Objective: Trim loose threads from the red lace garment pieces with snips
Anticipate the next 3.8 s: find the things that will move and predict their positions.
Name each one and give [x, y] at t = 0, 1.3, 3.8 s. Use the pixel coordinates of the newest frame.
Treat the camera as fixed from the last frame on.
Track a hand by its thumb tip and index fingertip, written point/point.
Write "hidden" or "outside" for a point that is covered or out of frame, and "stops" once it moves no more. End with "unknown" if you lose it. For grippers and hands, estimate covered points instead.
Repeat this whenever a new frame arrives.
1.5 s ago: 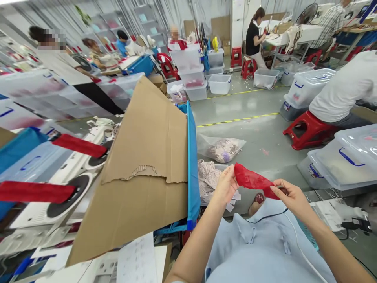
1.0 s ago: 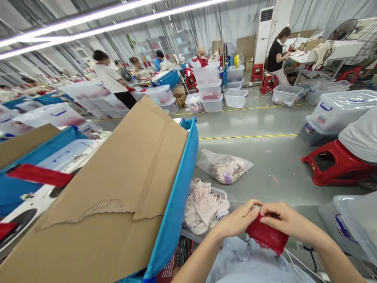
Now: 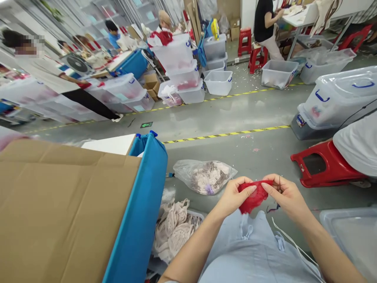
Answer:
red lace garment piece: [254, 195] [214, 95] [138, 86]
thread snips with black cord: [279, 193] hidden [146, 71]
left hand: [258, 187]/[254, 190] [214, 83]/[218, 91] [133, 82]/[141, 89]
right hand: [260, 183]/[261, 187] [220, 85]/[213, 88] [133, 70]/[137, 75]

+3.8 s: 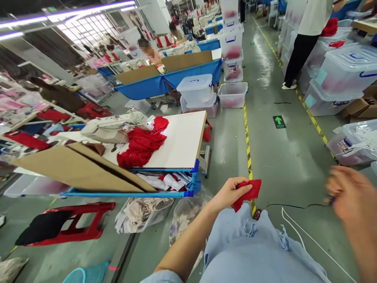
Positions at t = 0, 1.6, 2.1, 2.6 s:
red lace garment piece: [249, 192] [234, 112] [253, 97] [261, 82]
thread snips with black cord: [331, 198] hidden hidden [276, 78]
left hand: [253, 185]/[251, 191] [229, 114]/[232, 114] [254, 97]/[255, 97] [259, 84]/[258, 87]

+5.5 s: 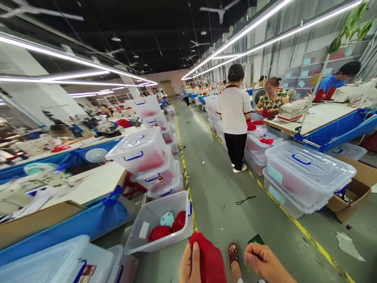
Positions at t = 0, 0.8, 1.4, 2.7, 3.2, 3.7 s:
red lace garment piece: [210, 259] [226, 169] [246, 152] hidden hidden [239, 139]
thread snips with black cord: [258, 257] [237, 164] [248, 143] hidden [245, 130] hidden
left hand: [195, 235]/[199, 234] [222, 162]/[224, 170] [249, 145]/[248, 153] unknown
right hand: [244, 257]/[248, 267] [232, 160]/[235, 170] [245, 132]/[243, 138] [256, 123]/[253, 127] [244, 126]/[241, 132] [238, 134]/[239, 139]

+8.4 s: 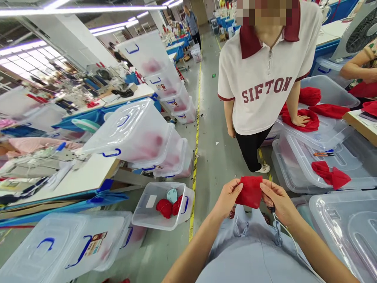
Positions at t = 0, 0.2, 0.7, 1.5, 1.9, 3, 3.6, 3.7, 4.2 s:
red lace garment piece: [250, 191] [248, 193] [243, 188] [238, 189] [240, 189] [221, 183] [239, 185] [239, 182] [240, 180]
thread snips with black cord: [273, 200] [271, 201] [268, 203] [262, 198] [269, 196] [273, 200] [258, 205] [259, 202] [265, 198]
left hand: [245, 183]/[246, 188] [244, 181]/[246, 189] [239, 181]/[241, 183] [238, 182]/[237, 185] [233, 190]/[229, 193] [221, 177]/[223, 178] [222, 175]/[226, 177] [219, 173]/[225, 175] [221, 172]/[223, 173]
right hand: [259, 185]/[255, 184] [257, 186]/[256, 185] [257, 186]/[255, 179] [250, 183]/[249, 181] [260, 179]/[261, 178] [264, 183]/[266, 187] [250, 184]/[255, 191] [250, 184]/[256, 189] [255, 181]/[263, 187]

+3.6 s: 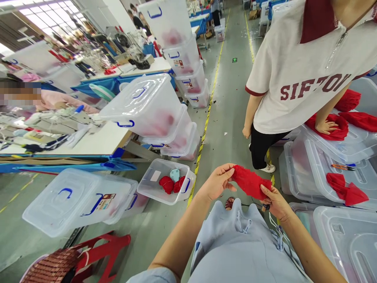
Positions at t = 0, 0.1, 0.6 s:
thread snips with black cord: [266, 205] [268, 203] [274, 200]
left hand: [238, 169]/[240, 172] [235, 166]/[239, 169] [235, 165]/[235, 166]
right hand: [262, 183]/[264, 191] [262, 183]/[265, 189] [267, 182]/[274, 188]

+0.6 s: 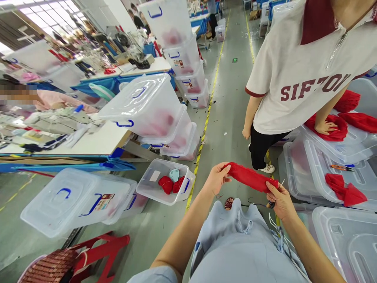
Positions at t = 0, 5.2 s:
right hand: [267, 182]/[273, 189] [232, 160]/[232, 161]

